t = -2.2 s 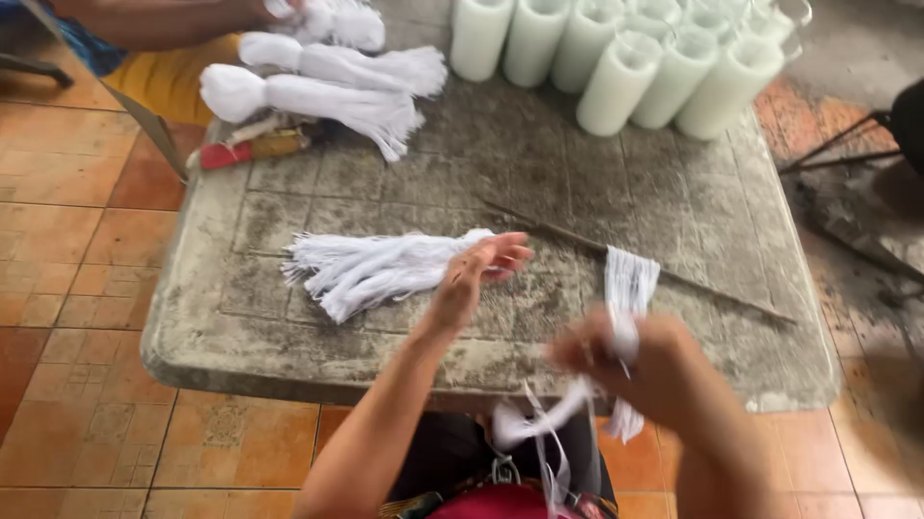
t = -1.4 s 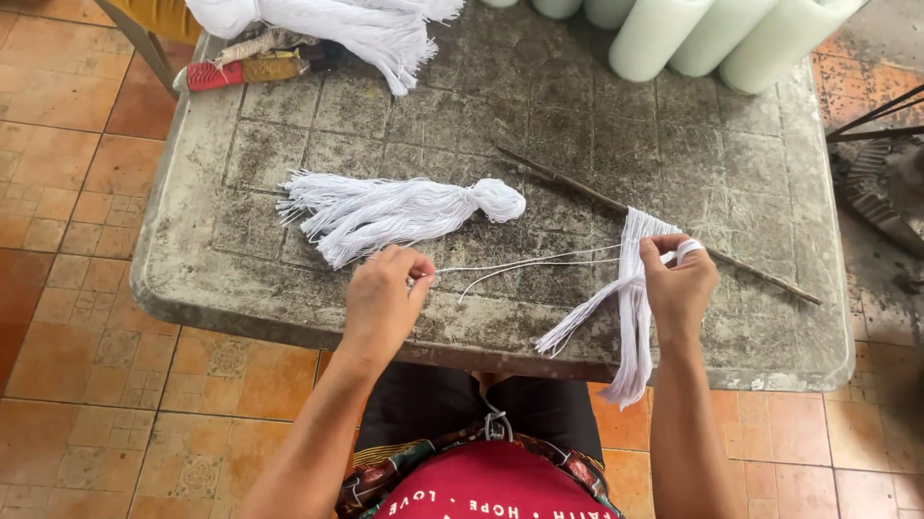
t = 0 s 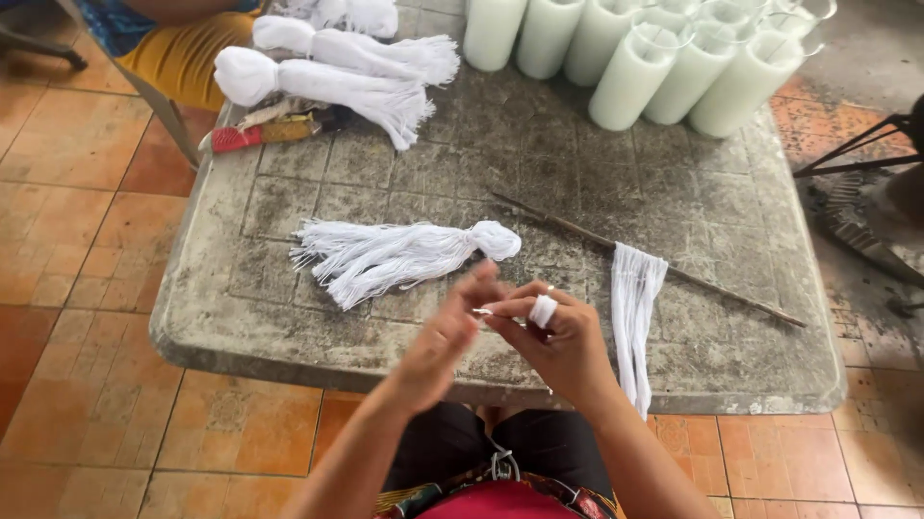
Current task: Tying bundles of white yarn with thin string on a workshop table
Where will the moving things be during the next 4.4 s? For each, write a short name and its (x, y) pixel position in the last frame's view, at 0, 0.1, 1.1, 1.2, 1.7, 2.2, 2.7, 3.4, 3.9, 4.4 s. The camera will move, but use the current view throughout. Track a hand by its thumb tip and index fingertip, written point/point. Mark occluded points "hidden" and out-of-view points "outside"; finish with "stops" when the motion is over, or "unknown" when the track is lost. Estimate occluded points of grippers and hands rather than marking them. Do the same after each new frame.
thin bunch of white strings: (543, 311) (591, 307) (568, 312) (562, 325) (565, 318) (559, 338) (544, 365) (536, 372) (544, 367) (554, 329)
single white string: (484, 311) (520, 308) (479, 332) (438, 326) (480, 345) (529, 305) (531, 309) (524, 313) (519, 308) (530, 317)
left hand: (478, 318)/(504, 274) (502, 332)/(521, 329) (507, 338)/(507, 337) (506, 324)/(509, 316) (549, 387)/(535, 399) (520, 305)/(527, 310) (519, 301)/(523, 312) (499, 298)/(501, 308) (498, 296)/(500, 306) (527, 317)/(522, 316)
right hand: (486, 320)/(487, 312) (545, 285)/(546, 288) (518, 344)/(511, 339) (536, 330)/(533, 328) (530, 301)/(535, 304) (532, 310)/(537, 314) (548, 300)/(539, 313) (548, 304)/(536, 320) (533, 315)/(533, 317) (523, 317)/(517, 298)

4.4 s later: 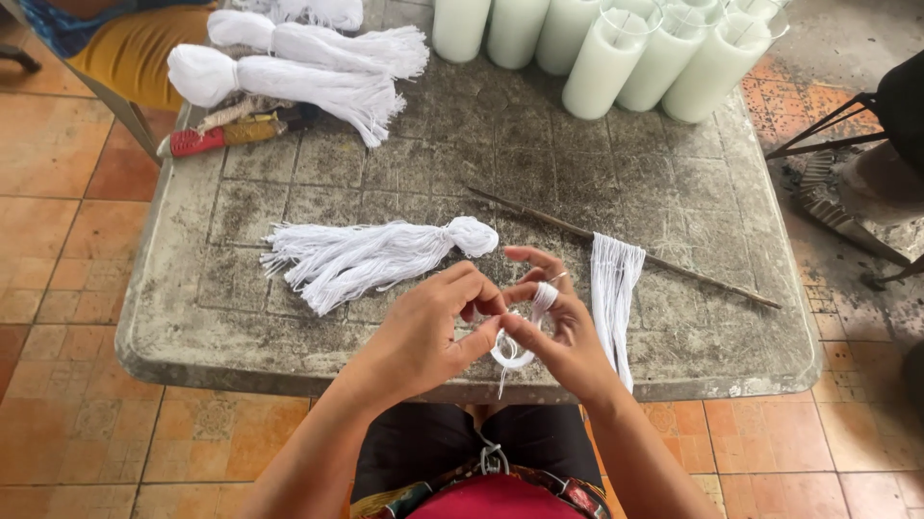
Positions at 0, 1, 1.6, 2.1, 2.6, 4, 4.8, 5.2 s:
thin bunch of white strings: (528, 332) (567, 332) (544, 233) (554, 314) (575, 333) (579, 304) (561, 299) (567, 295)
tied bundle of white yarn: (375, 255) (375, 255) (374, 255) (368, 248) (348, 259) (365, 248) stops
single white string: hidden hidden hidden hidden (441, 253) (500, 285) (470, 311) (473, 303)
left hand: (501, 321)/(495, 320) (552, 364)/(562, 367) (481, 228)/(473, 229) (460, 219)/(465, 226) (447, 233)/(451, 227) (426, 303)/(435, 291) (461, 322)/(454, 316) (466, 304)/(455, 300)
right hand: (496, 322)/(490, 301) (597, 292)/(563, 290) (503, 247)/(503, 230) (466, 246)/(468, 240) (441, 257)/(441, 261) (591, 265)/(600, 255) (479, 304)/(487, 300) (484, 294)/(493, 293)

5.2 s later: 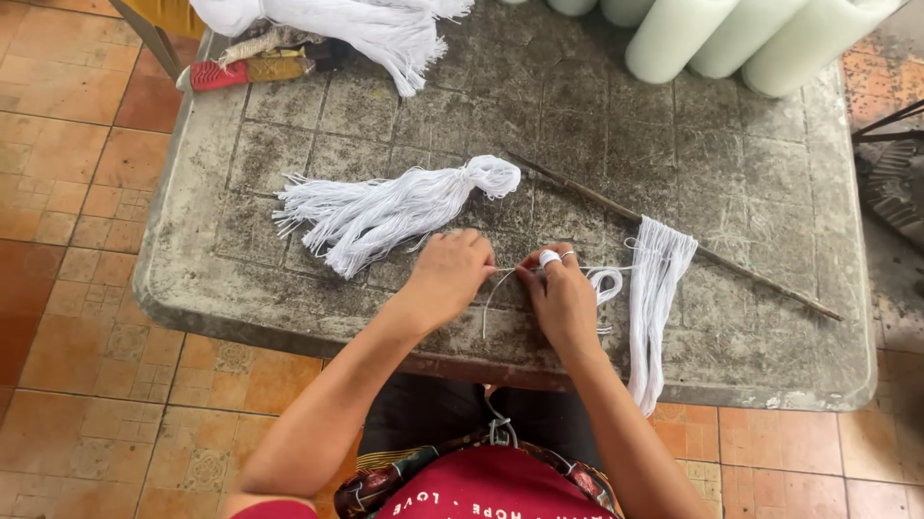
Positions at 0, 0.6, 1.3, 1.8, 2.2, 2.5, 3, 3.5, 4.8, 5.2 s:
thin bunch of white strings: (606, 280) (608, 281) (626, 180) (706, 28) outside hidden hidden hidden hidden hidden
single white string: (502, 277) (504, 286) (581, 110) outside hidden hidden hidden hidden hidden hidden
left hand: (494, 276)/(483, 271) (498, 339)/(478, 322) (487, 150)/(513, 159) outside unknown
right hand: (516, 269)/(525, 268) (522, 265)/(531, 265) (649, 72)/(651, 81) outside outside unknown

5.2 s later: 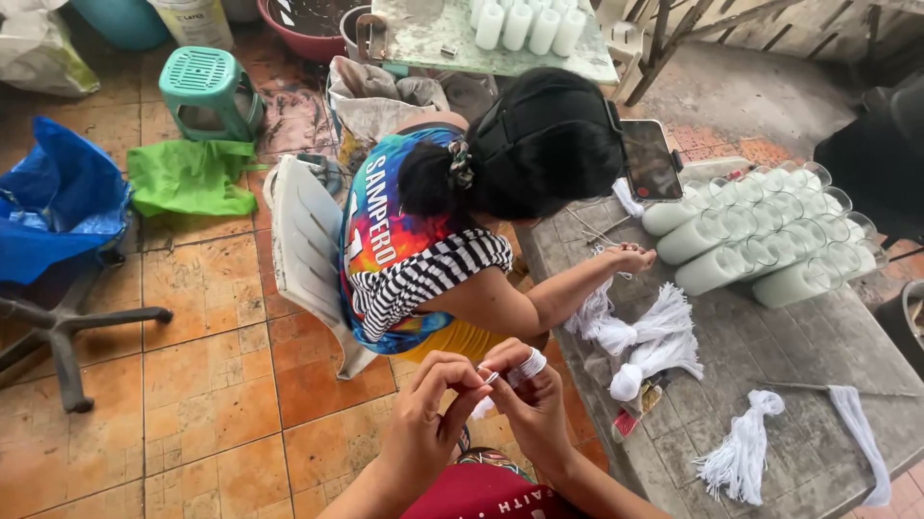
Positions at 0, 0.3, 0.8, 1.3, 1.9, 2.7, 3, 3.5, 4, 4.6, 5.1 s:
thin bunch of white strings: (527, 368) (536, 330) (565, 366) outside outside outside outside outside outside outside outside
single white string: (491, 378) (498, 343) (527, 360) outside outside outside outside outside hidden hidden hidden
left hand: (484, 387)/(474, 386) (493, 351)/(483, 350) (525, 350)/(513, 354) outside outside outside outside outside outside outside (778, 417)/(774, 427)
right hand: (490, 375)/(488, 373) (497, 341)/(495, 340) (529, 373)/(531, 372) outside outside outside outside outside outside outside outside

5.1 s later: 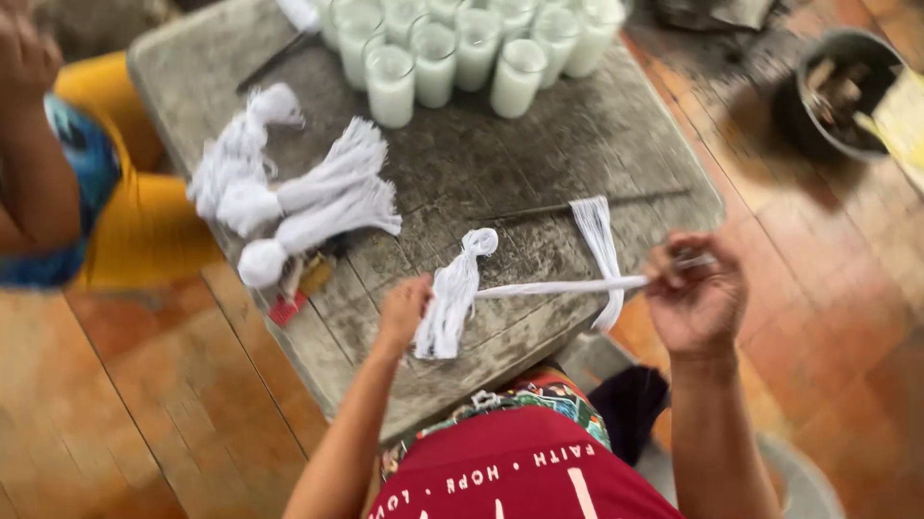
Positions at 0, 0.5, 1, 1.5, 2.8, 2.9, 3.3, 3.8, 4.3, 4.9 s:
thin bunch of white strings: (566, 287) (566, 227) (521, 239) (646, 319) (584, 261) (584, 256) (582, 254) (572, 281) (602, 250) (604, 286)
tied bundle of white yarn: (453, 294) (434, 307) (445, 313) (445, 317) (447, 305) stops
single white string: hidden hidden hidden (585, 333) (542, 309) (533, 294) (539, 302) (556, 295) (551, 272) (572, 312)
left hand: (424, 283)/(432, 293) (475, 281)/(461, 260) (486, 283)/(476, 275) (492, 280)/(485, 269) (538, 307)/(530, 311) (529, 306)/(522, 311) (548, 321)/(537, 324) (560, 297)/(554, 295) (528, 303)/(530, 304) (579, 308)/(580, 302)
right hand: (716, 238)/(693, 235) (499, 249)/(488, 239) (511, 263)/(510, 260) (674, 317)/(680, 301) (554, 302)/(551, 300) (546, 293)/(547, 291) (538, 286)/(542, 281) (555, 304)/(551, 303) (579, 244)/(582, 241) (585, 316)/(579, 313)

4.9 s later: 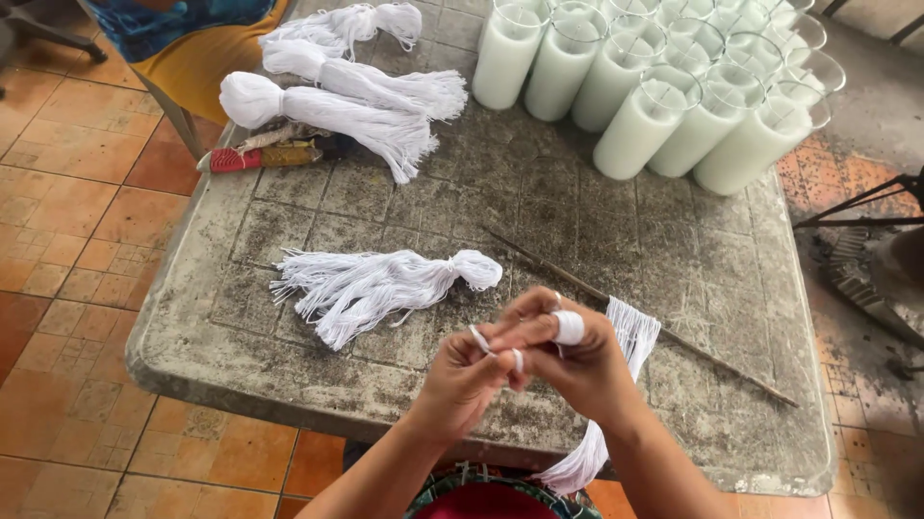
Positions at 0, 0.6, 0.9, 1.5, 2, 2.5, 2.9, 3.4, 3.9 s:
thin bunch of white strings: (569, 329) (578, 342) (572, 356) (540, 387) (541, 384) (566, 338) (567, 339) (573, 336) (616, 326)
single white string: (491, 347) (519, 330) (543, 335) (540, 337) (525, 329) (527, 327) hidden hidden hidden
left hand: (509, 359)/(519, 354) (535, 363)/(526, 368) (538, 342)/(532, 342) (536, 335)/(533, 333) (505, 324)/(510, 334) (522, 335)/(512, 337) (527, 330)/(531, 327) (536, 341)/(521, 323) (446, 253)/(448, 247)
right hand: (504, 357)/(498, 344) (545, 328)/(545, 323) (541, 339)/(542, 333) (551, 333)/(548, 343) (549, 337)/(543, 342) (535, 342)/(537, 341) (596, 323)/(556, 305) (615, 318)/(577, 289) (792, 380)/(761, 404)

